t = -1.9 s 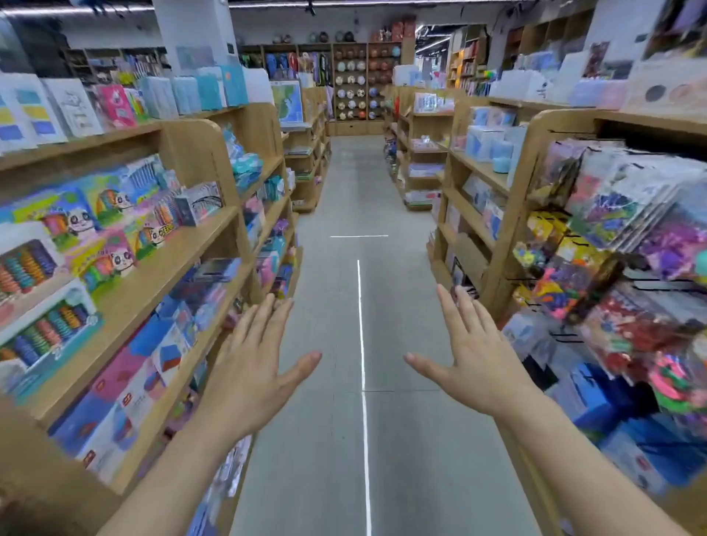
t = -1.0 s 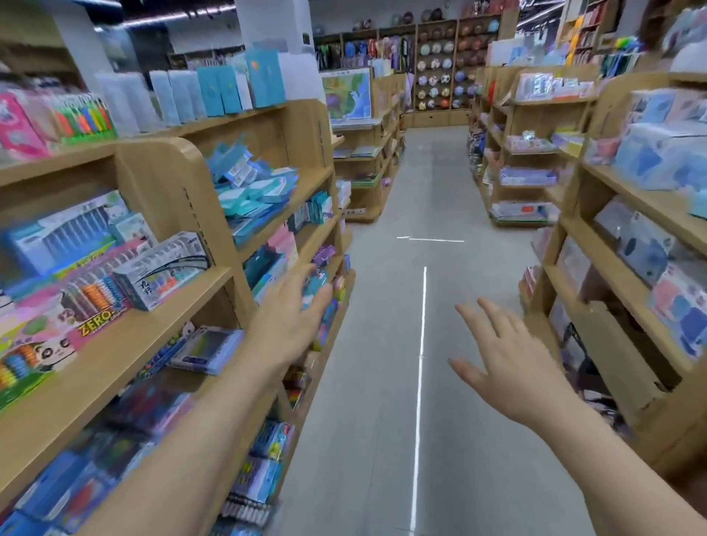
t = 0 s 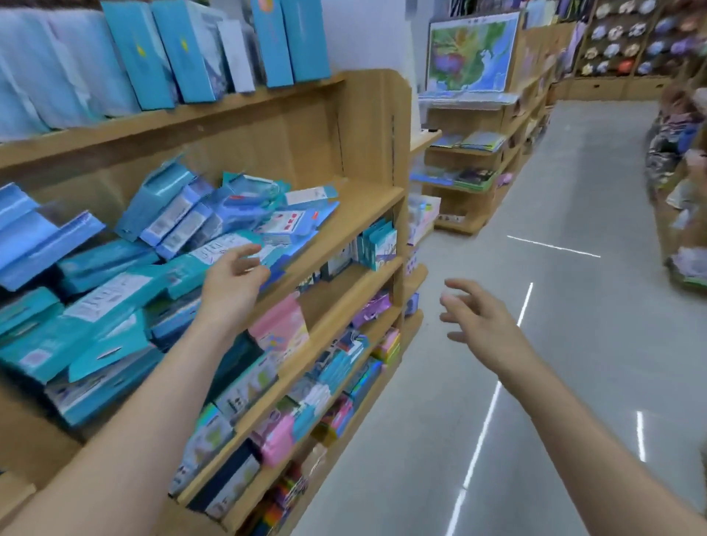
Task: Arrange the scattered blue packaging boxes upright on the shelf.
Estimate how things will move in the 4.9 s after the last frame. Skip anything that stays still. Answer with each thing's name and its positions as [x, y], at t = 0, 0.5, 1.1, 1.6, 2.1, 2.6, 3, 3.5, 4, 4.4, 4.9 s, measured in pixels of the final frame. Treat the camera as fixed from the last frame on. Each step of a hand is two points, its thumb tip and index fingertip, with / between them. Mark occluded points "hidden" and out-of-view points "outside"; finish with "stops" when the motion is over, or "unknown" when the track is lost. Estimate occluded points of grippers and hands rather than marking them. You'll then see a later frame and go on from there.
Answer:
teal magnetic geometry box: [256, 187] [256, 187] [256, 187] [256, 187] [253, 188] [284, 144] [282, 143] [291, 164] [287, 171] [289, 162] [310, 155]
teal magnetic geometry box: hidden hidden hidden hidden hidden hidden [290, 164] [269, 179] [255, 190] [310, 151] [346, 161]
gray-blue math kit box with wireframe shapes: [307, 197] [307, 197] [313, 193] [293, 206] [304, 216] stops
left hand: [265, 266]/[262, 245] [298, 204]/[295, 188] [313, 198]/[302, 186] [320, 217]/[300, 194] [289, 185]/[283, 178] [284, 142]/[265, 143] [279, 145]/[274, 149] [281, 166]/[275, 172] [280, 178]/[269, 186] [277, 179]/[280, 179] [296, 171]/[295, 165]
right hand: [444, 289]/[441, 279] [384, 178]/[381, 181] [328, 184]/[321, 171] [312, 205]/[293, 188] [260, 189]/[244, 174] [286, 147]/[283, 134] [301, 166]/[292, 172] [284, 176]/[269, 167] [261, 182]/[257, 183] [315, 149]/[315, 145] [347, 152]/[343, 157]

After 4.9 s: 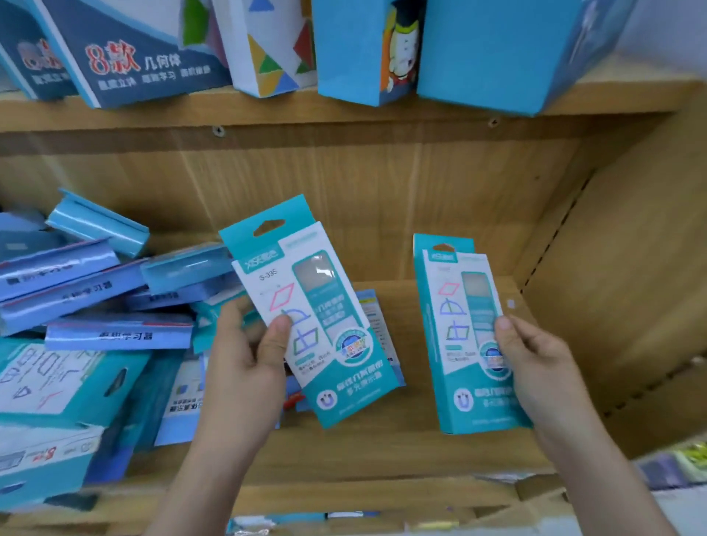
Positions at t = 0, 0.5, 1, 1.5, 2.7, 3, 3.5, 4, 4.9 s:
teal magnetic geometry box: [313, 312] [489, 233] [524, 223] [527, 181] stops
teal magnetic geometry box: [468, 335] [567, 347] [562, 341] [554, 319] [551, 238] stops
gray-blue math kit box with wireframe shapes: [24, 243] [24, 243] [24, 243] [24, 243] [24, 243] [24, 243] [24, 243] [24, 243] outside
left hand: [280, 315]/[279, 305] [477, 242]/[462, 230] [503, 235]/[480, 235] [524, 325]/[510, 312] [517, 228]/[493, 248] [520, 236]/[494, 234] [473, 253]/[472, 249] [239, 352]/[255, 326] outside
right hand: [493, 316]/[477, 317] [586, 351]/[583, 320] [580, 348]/[573, 315] [560, 328]/[558, 298] [518, 278]/[555, 224] [517, 287]/[543, 240] [514, 288]/[531, 242] [391, 317]/[382, 303] [69, 293]/[29, 250]

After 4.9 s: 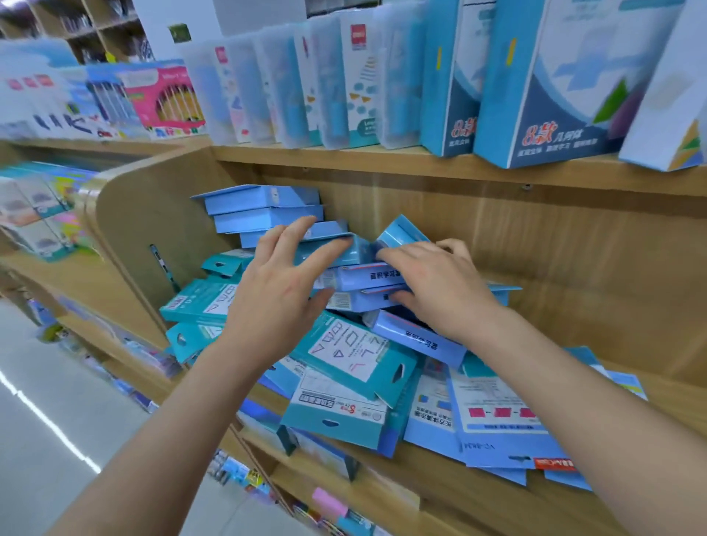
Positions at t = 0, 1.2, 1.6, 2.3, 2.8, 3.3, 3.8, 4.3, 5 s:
pair of blue and white area-learning boxes: [367, 286] [494, 303] [494, 343] [565, 407] outside outside outside outside outside
gray-blue math kit box with wireframe shapes: [335, 251] [329, 285] [326, 307] [335, 368] outside [695, 529] [681, 523] stops
left hand: [325, 286]/[341, 239] [333, 346]/[316, 271] [311, 347]/[313, 339] [264, 313]/[264, 299] outside outside outside [694, 370]/[678, 358] [638, 333]/[668, 287]
right hand: [390, 293]/[379, 256] [549, 307]/[527, 305] [535, 340]/[514, 343] [632, 393]/[602, 383] outside outside outside outside outside/[698, 295]

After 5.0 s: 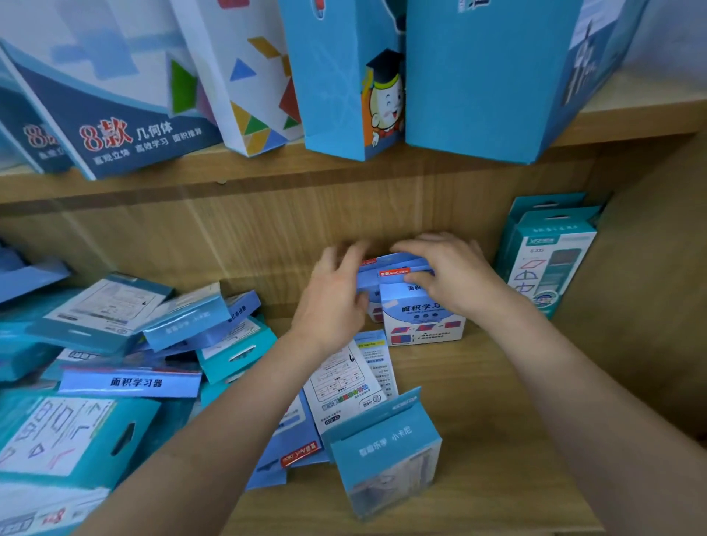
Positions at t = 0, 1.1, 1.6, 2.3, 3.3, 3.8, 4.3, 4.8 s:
pair of blue and white area-learning boxes: [414, 301] [404, 299] [404, 299] [416, 301] [377, 287] [377, 287] [389, 292] [401, 291]
gray-blue math kit box with wireframe shapes: [386, 455] [386, 455] [382, 453] [531, 333] [469, 278] [472, 276] [470, 270] [470, 270]
left hand: [360, 292]/[368, 245] [377, 354]/[388, 342] [377, 422]/[381, 426] [410, 307]/[444, 267] [469, 269]/[460, 232] [450, 284]/[454, 263] [378, 299]/[341, 253] [385, 292]/[356, 253]
right hand: [403, 271]/[390, 245] [441, 285]/[440, 237] [443, 442]/[431, 361] [545, 346]/[580, 285] [522, 313]/[534, 270] [517, 309]/[532, 262] [451, 314]/[455, 280] [436, 320]/[435, 289]

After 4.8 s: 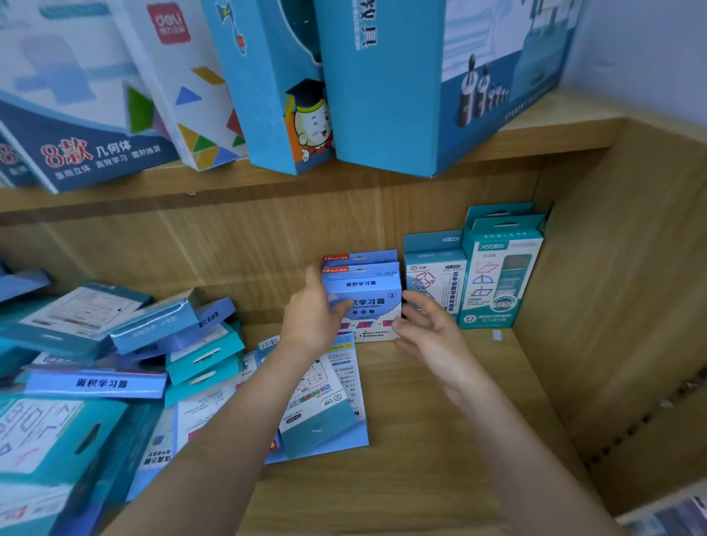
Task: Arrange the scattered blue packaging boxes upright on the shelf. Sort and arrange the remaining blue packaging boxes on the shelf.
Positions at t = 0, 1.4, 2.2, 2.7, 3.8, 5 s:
pair of blue and white area-learning boxes: [362, 296] [360, 298] [360, 298] [360, 298] [370, 297] [341, 304]
gray-blue math kit box with wireframe shapes: [313, 403] [231, 407] [254, 505] [458, 312] [438, 292] hidden
left hand: [350, 298]/[322, 260] [156, 412]/[182, 410] [229, 441]/[257, 464] [368, 336]/[363, 301] [350, 299]/[340, 258] outside
right hand: [394, 324]/[394, 294] [292, 483]/[301, 373] outside/[304, 395] [418, 330]/[471, 267] [427, 317]/[436, 272] [110, 375]/[94, 328]

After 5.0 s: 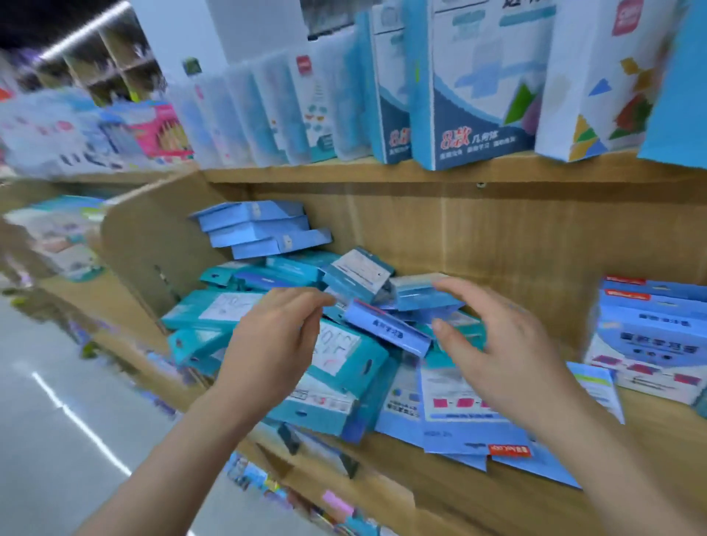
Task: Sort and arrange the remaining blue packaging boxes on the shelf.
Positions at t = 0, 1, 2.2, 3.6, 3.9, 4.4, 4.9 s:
light blue box with bear picture: [282, 243] [244, 238] [284, 313] [532, 292] [537, 297] [538, 298] [547, 291]
left hand: [316, 310]/[328, 301] [212, 250]/[219, 219] [235, 270]/[256, 252] [506, 332]/[516, 304] [513, 304]/[533, 275] [517, 304]/[536, 281] [512, 298]/[529, 280]
right hand: [433, 323]/[425, 282] [277, 235]/[260, 221] [318, 278]/[357, 242] [559, 291]/[566, 256] [626, 316]/[642, 269] [651, 333]/[645, 289] [602, 308]/[603, 275]

